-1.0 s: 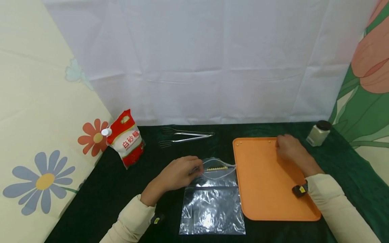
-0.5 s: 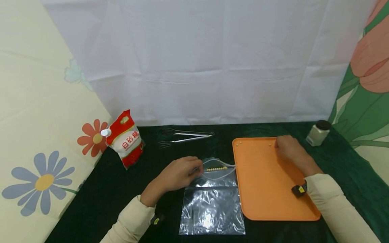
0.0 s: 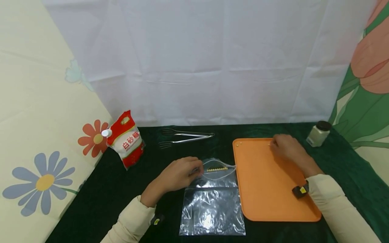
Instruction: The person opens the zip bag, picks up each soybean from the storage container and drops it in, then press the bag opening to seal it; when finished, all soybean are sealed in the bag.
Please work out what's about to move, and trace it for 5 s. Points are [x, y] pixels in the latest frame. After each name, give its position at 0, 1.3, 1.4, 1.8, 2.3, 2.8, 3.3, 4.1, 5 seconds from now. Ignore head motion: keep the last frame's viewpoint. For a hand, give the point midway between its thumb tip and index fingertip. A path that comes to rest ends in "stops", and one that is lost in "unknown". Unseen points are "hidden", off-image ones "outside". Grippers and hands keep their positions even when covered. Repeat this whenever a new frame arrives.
small yellow soybean: [270, 144] [230, 161] [230, 161] [229, 163] [227, 166] hidden hidden hidden hidden
right hand: [259, 146] [218, 160] [217, 161] [217, 163] [216, 165] [219, 160] [248, 140] [248, 144] [254, 143]

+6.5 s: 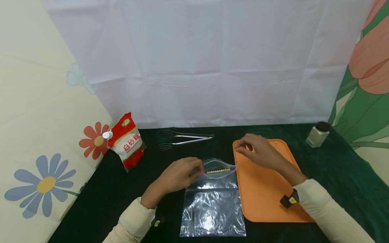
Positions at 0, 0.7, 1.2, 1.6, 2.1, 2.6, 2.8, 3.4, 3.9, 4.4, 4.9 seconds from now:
small yellow soybean: [236, 150] [223, 168] [222, 169] hidden hidden hidden hidden hidden hidden hidden hidden
right hand: [223, 149] [211, 168] [211, 170] [214, 161] [231, 144] [230, 156] [229, 158] [224, 161] [226, 158] [233, 148] [227, 145]

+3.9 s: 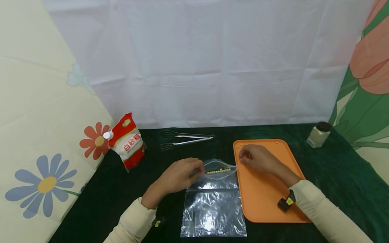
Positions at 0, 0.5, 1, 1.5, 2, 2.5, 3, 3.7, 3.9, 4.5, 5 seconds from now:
small yellow soybean: [238, 146] [238, 146] [238, 146] [237, 146] [238, 148] [237, 145] [237, 148] [228, 156] [226, 160] [223, 167] hidden
right hand: [227, 158] [233, 149] [227, 145] [225, 147] [225, 147] [224, 146] [223, 147] [216, 156] [214, 161] [211, 166] [214, 160]

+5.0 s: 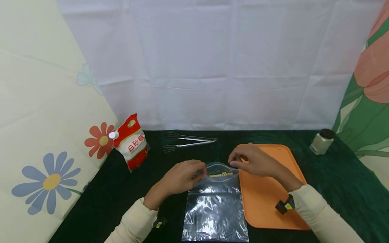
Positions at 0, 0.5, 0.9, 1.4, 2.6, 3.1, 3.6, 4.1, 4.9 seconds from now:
small yellow soybean: hidden hidden [245, 149] [245, 149] [245, 149] [238, 146] [224, 163] [222, 170] [224, 171]
right hand: [217, 163] [228, 145] [235, 145] [232, 147] [232, 147] [225, 146] [212, 163] [210, 170] [212, 168]

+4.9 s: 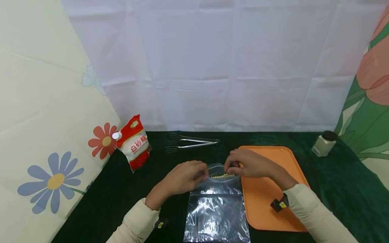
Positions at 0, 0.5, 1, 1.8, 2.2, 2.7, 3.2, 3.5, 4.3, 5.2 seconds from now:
small yellow soybean: [281, 150] hidden hidden hidden [281, 149] [280, 149] [257, 143] [242, 152] [228, 169] hidden
left hand: [195, 177] [195, 177] [195, 177] [195, 178] [195, 178] [195, 178] [195, 178] [195, 178] [195, 178] [196, 167]
right hand: [214, 169] [232, 147] [249, 145] [265, 145] [268, 150] [267, 151] [243, 143] [229, 152] [215, 167] [224, 169]

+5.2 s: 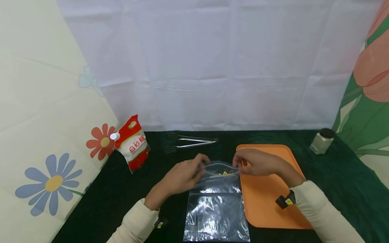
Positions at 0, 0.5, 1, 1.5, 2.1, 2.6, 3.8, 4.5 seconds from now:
left hand: [195, 167] [190, 163] [185, 166] stops
right hand: [223, 168] [223, 166] [223, 165] [223, 165] [205, 164] [190, 165] [213, 164] [222, 165]

